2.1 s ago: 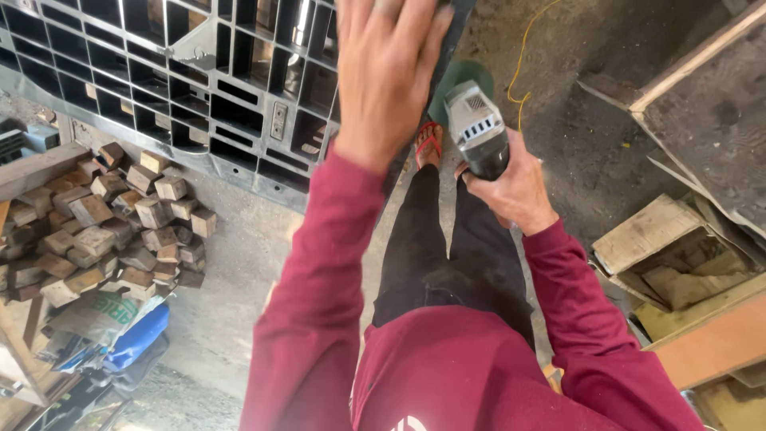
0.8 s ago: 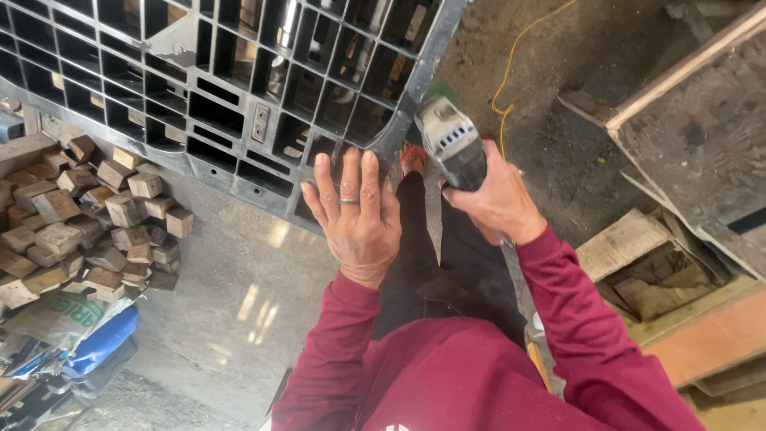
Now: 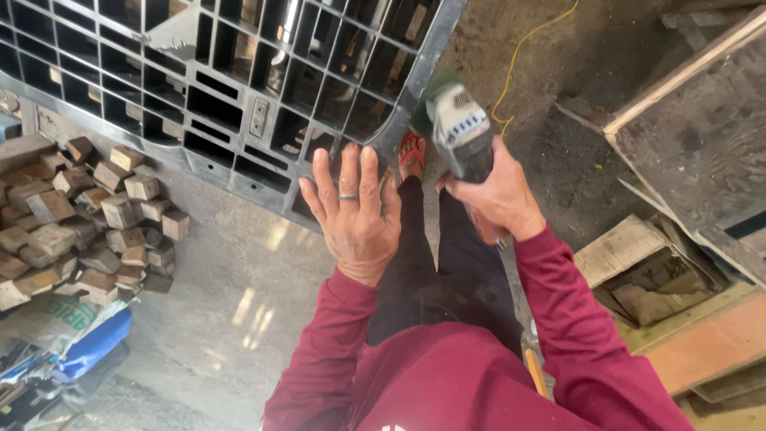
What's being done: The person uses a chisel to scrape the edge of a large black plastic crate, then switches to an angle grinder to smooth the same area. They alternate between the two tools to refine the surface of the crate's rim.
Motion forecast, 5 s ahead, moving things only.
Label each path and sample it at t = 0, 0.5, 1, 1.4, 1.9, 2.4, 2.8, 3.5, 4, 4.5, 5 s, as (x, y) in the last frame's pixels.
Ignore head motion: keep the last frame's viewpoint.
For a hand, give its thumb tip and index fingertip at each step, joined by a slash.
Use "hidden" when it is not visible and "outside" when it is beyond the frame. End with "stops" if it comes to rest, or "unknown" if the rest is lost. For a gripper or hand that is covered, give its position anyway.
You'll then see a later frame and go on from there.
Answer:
orange and black angle grinder: (472, 153) (477, 144) (478, 144) (480, 127) (489, 86) (515, 49) (493, 110) (494, 97) (491, 100) (512, 96) (505, 132)
left hand: (388, 177)/(368, 143) (395, 176)/(371, 143) (396, 177)/(368, 146) (396, 177)/(370, 145) (398, 177)/(371, 146) (398, 178)/(370, 145) (398, 180)/(370, 148) (395, 185)/(366, 153) (397, 185)/(364, 155) (451, 211)/(451, 182) (473, 195)/(452, 167)
right hand: (451, 178)/(474, 136) (455, 178)/(475, 135) (460, 171)/(479, 128) (463, 150)/(485, 102) (464, 126)/(488, 79) (487, 96)/(510, 47) (469, 140)/(490, 90) (500, 94)/(474, 82) (500, 104)/(464, 92) (528, 97)/(485, 85) (521, 134)/(477, 125)

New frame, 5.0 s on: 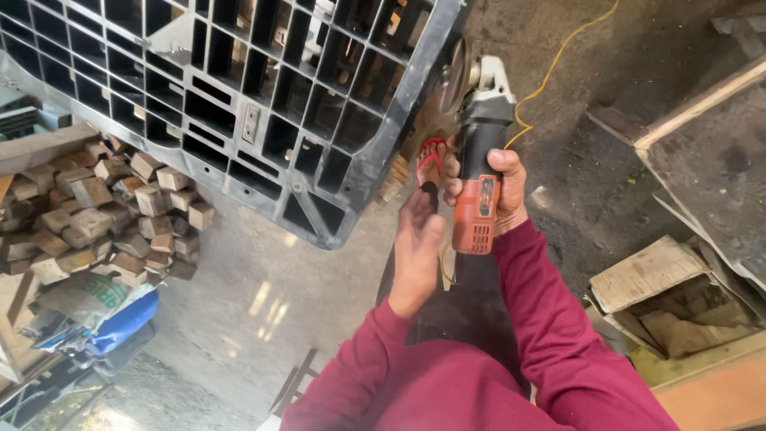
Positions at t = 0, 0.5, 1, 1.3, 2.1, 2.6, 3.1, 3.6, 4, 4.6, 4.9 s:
orange and black angle grinder: (481, 153) (475, 165) (498, 164) (491, 163) (467, 155) (486, 155) (474, 159) (476, 156) (473, 193) (489, 123) (536, 63)
left hand: (440, 216)/(425, 184) (475, 182)/(446, 161) (477, 192)/(476, 167) (487, 180)/(486, 158) (464, 173)/(470, 153) (481, 176)/(481, 155) (475, 186)/(459, 167) (493, 207)/(447, 162) (479, 232)/(458, 195) (484, 144)/(494, 128) (528, 89)/(536, 92)
right hand: (496, 158)/(454, 143) (487, 170)/(451, 156) (471, 189)/(493, 152) (464, 183)/(498, 147) (451, 179)/(485, 135) (458, 181)/(494, 148) (457, 188)/(470, 157) (483, 173)/(457, 151) (466, 214)/(469, 183) (481, 148)/(505, 97) (518, 85)/(551, 39)

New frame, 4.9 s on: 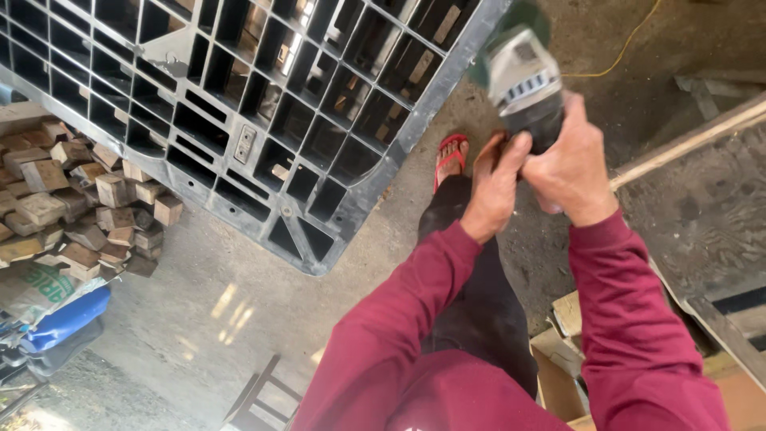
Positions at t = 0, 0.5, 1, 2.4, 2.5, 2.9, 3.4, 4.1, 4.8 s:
orange and black angle grinder: (531, 114) (505, 124) (473, 150) (428, 177) (430, 157) (422, 178) (418, 165) (465, 128) (480, 168)
left hand: (521, 137)/(527, 138) (496, 153)/(504, 141) (467, 174)/(466, 163) (418, 195)/(416, 182) (426, 184)/(423, 178) (415, 190)/(413, 179) (412, 184)/(411, 176) (460, 159)/(447, 151) (489, 222)/(445, 172)
right hand: (514, 136)/(549, 95) (491, 155)/(520, 114) (460, 178)/(480, 138) (417, 201)/(438, 154) (417, 194)/(442, 151) (414, 200)/(433, 149) (413, 195)/(434, 153) (441, 168)/(460, 116) (488, 184)/(460, 164)

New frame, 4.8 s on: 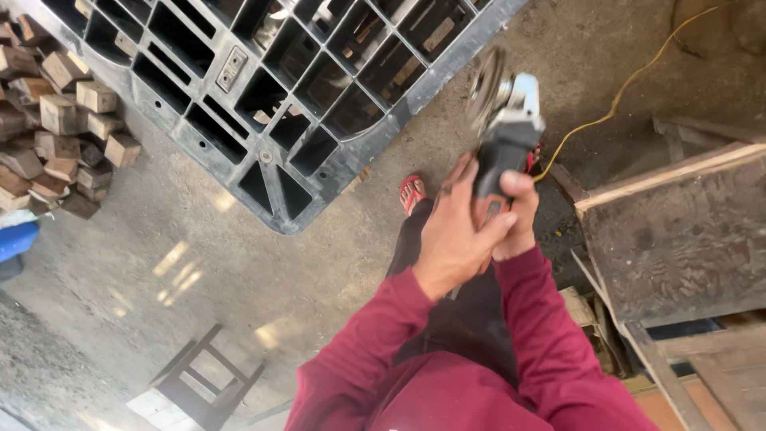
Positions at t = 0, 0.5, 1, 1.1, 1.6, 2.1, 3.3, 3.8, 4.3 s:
orange and black angle grinder: (502, 162) (473, 162) (420, 222) (428, 227) (574, 169) (602, 112) outside outside outside
left hand: (508, 217)/(467, 160) (492, 224)/(453, 171) (447, 261)/(404, 218) (444, 262)/(408, 224) (408, 90)/(404, 84) (429, 109)/(435, 104) (751, 167)/outside outside outside
right hand: (505, 180)/(476, 157) (486, 185)/(446, 171) (433, 218)/(401, 217) (437, 221)/(409, 221) (599, 169)/(552, 144) (635, 110)/(582, 93) outside outside outside

